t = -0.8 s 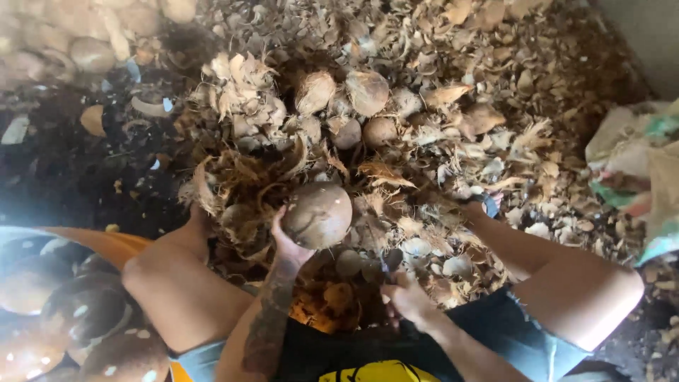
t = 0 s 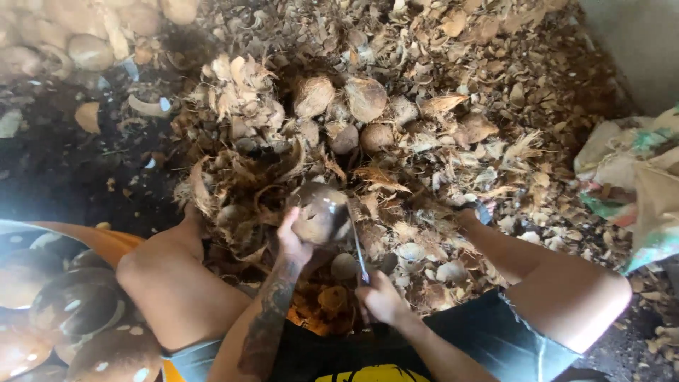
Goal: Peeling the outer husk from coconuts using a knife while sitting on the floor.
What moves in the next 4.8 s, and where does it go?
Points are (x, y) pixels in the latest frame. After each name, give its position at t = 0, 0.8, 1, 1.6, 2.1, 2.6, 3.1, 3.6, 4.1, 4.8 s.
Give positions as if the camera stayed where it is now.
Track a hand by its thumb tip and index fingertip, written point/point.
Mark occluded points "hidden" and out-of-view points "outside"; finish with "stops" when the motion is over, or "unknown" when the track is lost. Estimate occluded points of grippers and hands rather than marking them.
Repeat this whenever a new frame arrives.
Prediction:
round brown coconut: (319, 213) (312, 205) (312, 202) (321, 221) (316, 208) (317, 216) (314, 221) (310, 211) (308, 214) (313, 222)
large machete knife: (359, 253) (484, 290) (383, 244) (363, 250) (406, 200) (374, 235) (398, 264) (354, 247) (513, 316) (512, 334)
left hand: (289, 206)/(311, 197) (284, 197)/(305, 191) (272, 195)/(307, 177) (293, 202)/(317, 198) (292, 201)/(308, 189) (285, 198)/(315, 191) (279, 200)/(311, 194) (286, 202)/(302, 193) (287, 202)/(298, 198) (287, 203)/(312, 203)
right hand: (361, 290)/(353, 290) (376, 276)/(380, 271) (377, 276)/(379, 285) (381, 301)/(376, 294) (361, 263)/(372, 265) (376, 272)/(377, 286) (392, 274)/(398, 290) (369, 280)/(366, 279) (390, 276)/(389, 276) (396, 302)/(391, 275)

